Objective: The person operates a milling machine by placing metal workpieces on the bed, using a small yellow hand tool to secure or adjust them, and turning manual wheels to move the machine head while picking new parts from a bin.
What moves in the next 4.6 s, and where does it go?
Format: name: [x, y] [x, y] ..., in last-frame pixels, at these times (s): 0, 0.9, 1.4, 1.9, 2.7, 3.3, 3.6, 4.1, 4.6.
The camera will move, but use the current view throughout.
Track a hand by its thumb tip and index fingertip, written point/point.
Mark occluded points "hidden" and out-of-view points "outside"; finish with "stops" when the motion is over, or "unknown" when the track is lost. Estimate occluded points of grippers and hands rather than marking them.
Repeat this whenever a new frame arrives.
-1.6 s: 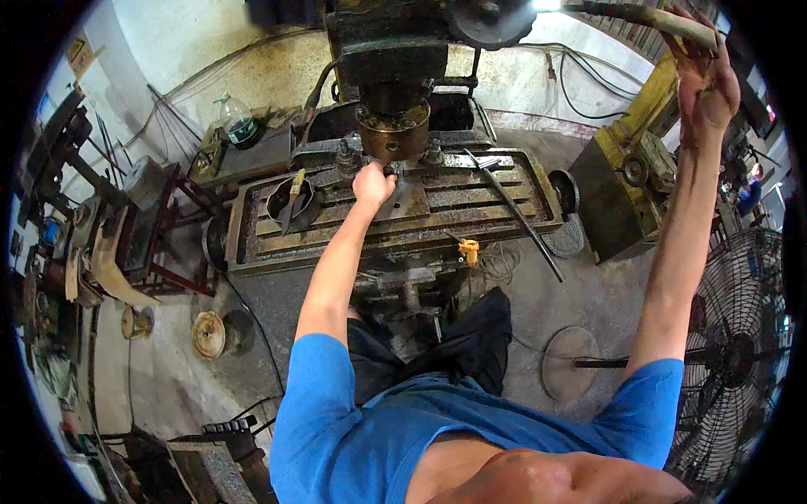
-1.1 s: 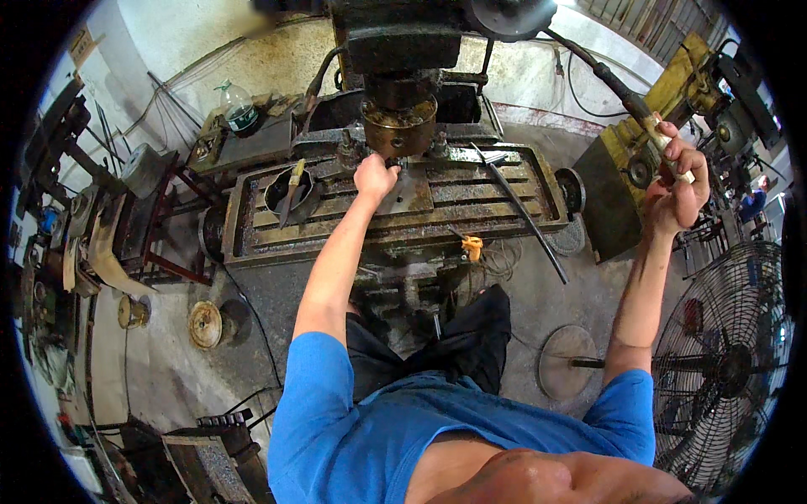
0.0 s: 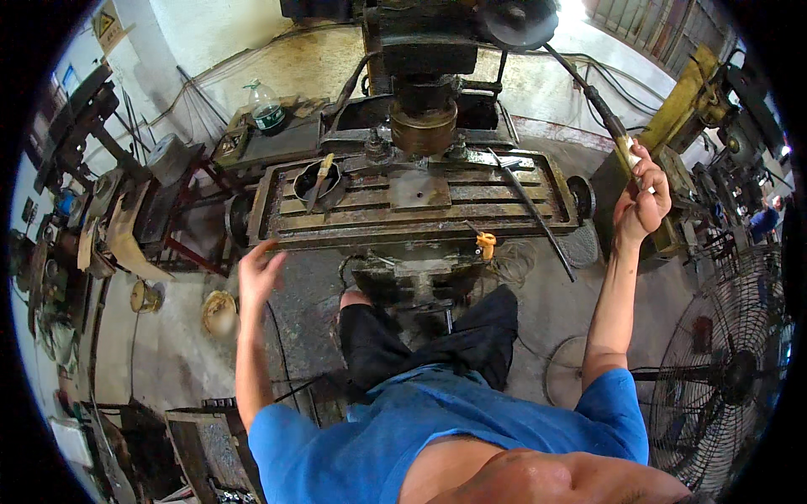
long feed lever with pale handle: [608, 117] [611, 136] [647, 126] [655, 105] [670, 49] hidden hidden hidden hidden
yellow air blow gun: [485, 244] [485, 244] [485, 244] [485, 244] [485, 244] [479, 241] [486, 228] [426, 201] [312, 352]
small square metal workpiece: hidden hidden [230, 497] [206, 479] [183, 458] [169, 346] [195, 339] [207, 364] [263, 345]
left hand: [283, 255]/[277, 241] [185, 392]/[178, 388] [237, 489]/[232, 493] [221, 480]/[208, 477] [182, 457]/[182, 452] [157, 346]/[165, 339] [186, 335]/[193, 331] [215, 362]/[201, 348] [269, 351]/[259, 325]
right hand: [642, 192]/[642, 187] [634, 182]/[628, 175] [661, 136]/[661, 124] [689, 102]/[682, 94] [733, 98]/[728, 74] [471, 260]/[471, 259] [493, 260]/[487, 239] [437, 218]/[447, 218] [347, 362]/[350, 349]

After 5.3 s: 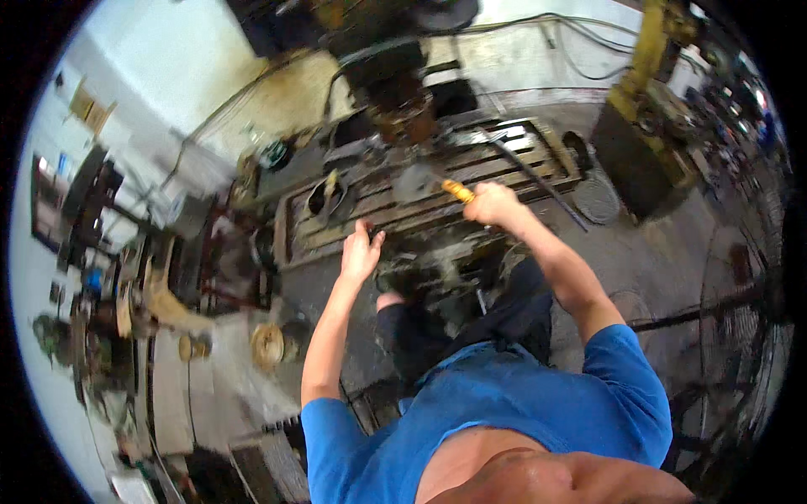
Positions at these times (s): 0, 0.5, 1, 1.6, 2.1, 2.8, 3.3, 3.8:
long feed lever with pale handle: hidden outside outside outside [564, 20] [562, 42] [557, 46] [563, 49]
yellow air blow gun: [456, 190] [478, 206] [491, 216] stops
oil brush: [328, 195] [328, 195] [328, 195] [328, 195] [328, 195] [328, 195] [317, 201] [384, 167]
small square metal workpiece: [372, 231] [421, 177] [412, 159] [401, 160] stops
left hand: [381, 235]/[367, 225] [405, 186]/[400, 175] [413, 171]/[409, 167] [405, 171]/[393, 167] [412, 167]/[399, 169] [386, 176]/[374, 164] [317, 221]/[309, 210] [381, 169]/[381, 168]
right hand: [473, 209]/[480, 203] [489, 224]/[484, 215] [514, 240]/[512, 233] [569, 162]/[551, 139] [657, 50]/[624, 29] [629, 89]/[616, 69] [619, 97]/[606, 72] [621, 98]/[609, 74]

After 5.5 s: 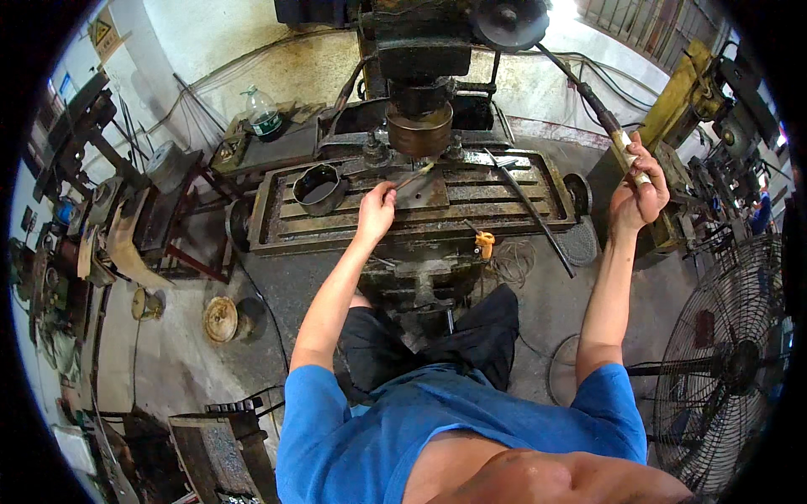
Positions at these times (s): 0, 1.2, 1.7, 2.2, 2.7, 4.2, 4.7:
long feed lever with pale handle: [601, 113] [638, 40] [632, 30] [632, 30] hidden hidden hidden
yellow air blow gun: [484, 243] [484, 243] [484, 243] [532, 215] [440, 190] [372, 326] [360, 338]
oil brush: [410, 178] [395, 167] [318, 173] [318, 184] stops
left hand: [392, 191]/[393, 186] [383, 181]/[381, 174] [314, 195]/[311, 185] [257, 256]/[251, 242] [249, 296]/[247, 284] [233, 492]/[228, 491] [227, 491]/[225, 499]
right hand: [639, 186]/[635, 163] [702, 55]/[695, 37] [497, 258]/[496, 248] [520, 248]/[511, 215] [453, 211]/[459, 208] [400, 334]/[389, 320] [387, 344]/[374, 330]

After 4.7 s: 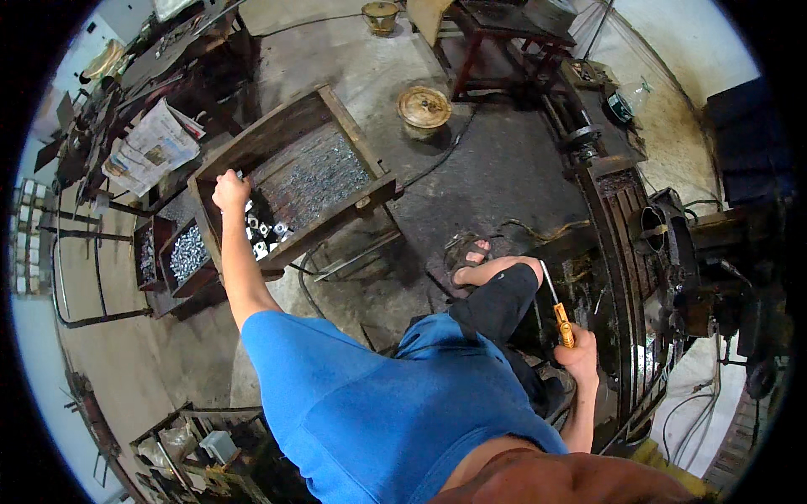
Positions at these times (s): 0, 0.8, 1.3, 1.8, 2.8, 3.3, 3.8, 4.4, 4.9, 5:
yellow air blow gun: [562, 323] [555, 321] [559, 324] [561, 316] [645, 363] [663, 394] [613, 377] stops
small square metal workpiece: hidden hidden [279, 172] [604, 161] [692, 334] [685, 341] [687, 338] [685, 323] stops
left hand: [246, 180]/[233, 178] [248, 180]/[240, 179] [269, 178]/[262, 169] [458, 119]/[464, 116] [650, 291]/[641, 282] [645, 303]/[650, 295] [654, 307]/[657, 303] [658, 305]/[660, 293] [655, 301]/[652, 288] [657, 304]/[654, 290]
right hand: [562, 349]/[563, 328] [557, 344]/[560, 323] [561, 347]/[565, 325] [561, 344]/[564, 316] [633, 380]/[632, 382] [646, 401]/[650, 391] [603, 389]/[606, 384] unknown

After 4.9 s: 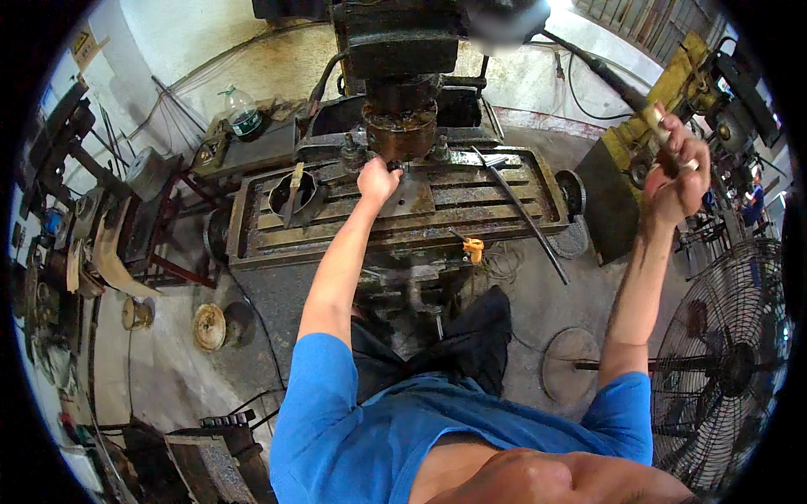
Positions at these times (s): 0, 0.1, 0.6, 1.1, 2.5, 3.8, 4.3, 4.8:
long feed lever with pale handle: [627, 92] [630, 107] [645, 101] [634, 125] [613, 129] hidden [649, 47] [716, 60]
small square metal workpiece: [393, 165] [399, 166] [403, 163] [400, 166] [505, 199] hidden hidden hidden
small square metal workpiece: hidden hidden hidden hidden hidden outside [214, 493] [152, 399]
left hand: [400, 173]/[384, 175] [405, 171]/[388, 172] [406, 171]/[389, 170] [404, 173]/[386, 175] [305, 248]/[304, 234] [229, 497]/[229, 498] [216, 488]/[211, 489] [147, 405]/[147, 394]
right hand: [680, 171]/[681, 161] [674, 183]/[675, 180] [690, 157]/[688, 154] [659, 187]/[661, 186] [612, 190]/[615, 200] [654, 106]/[650, 83] [726, 76]/[714, 54] [486, 258]/[486, 258]

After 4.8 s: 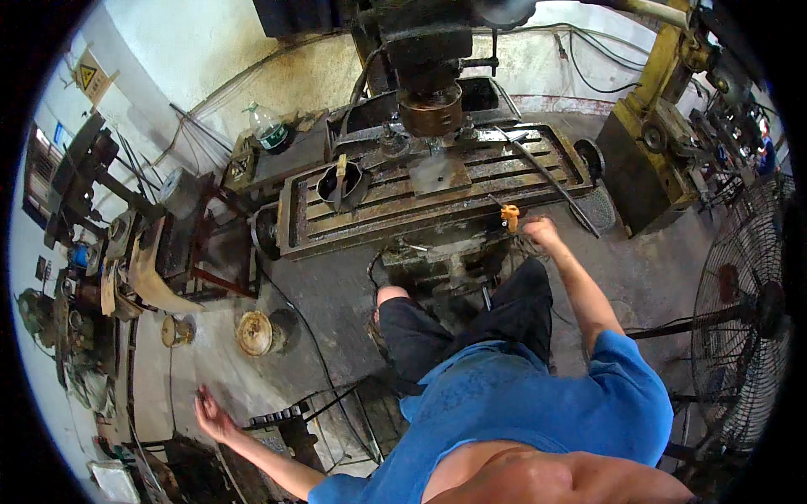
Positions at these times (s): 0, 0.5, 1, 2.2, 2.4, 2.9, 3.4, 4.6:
long feed lever with pale handle: [624, 4] [624, 4] [624, 4] [624, 4] [624, 4] [624, 4] [611, 26] [606, 59]
yellow air blow gun: [509, 215] [557, 195] [468, 162] [521, 190] [510, 214] stops
oil brush: [339, 180] [339, 180] [339, 180] [339, 180] [339, 180] [339, 180] [339, 180] [383, 168]
small square metal workpiece: [202, 396] [258, 321] [287, 311] [435, 167] [439, 161] [436, 149] stops
left hand: [196, 401]/[196, 391] [250, 320]/[249, 316] [277, 305]/[277, 303] [432, 178]/[430, 166] [437, 169]/[435, 160] [437, 158]/[427, 153] [441, 152]/[427, 151] [366, 185]/[365, 179]
right hand: [524, 228]/[524, 229] [551, 224]/[534, 203] [480, 176]/[488, 175] [523, 209]/[509, 201] [521, 221]/[522, 217] [594, 169]/[584, 147] [706, 91]/[692, 76] [663, 126]/[665, 124]

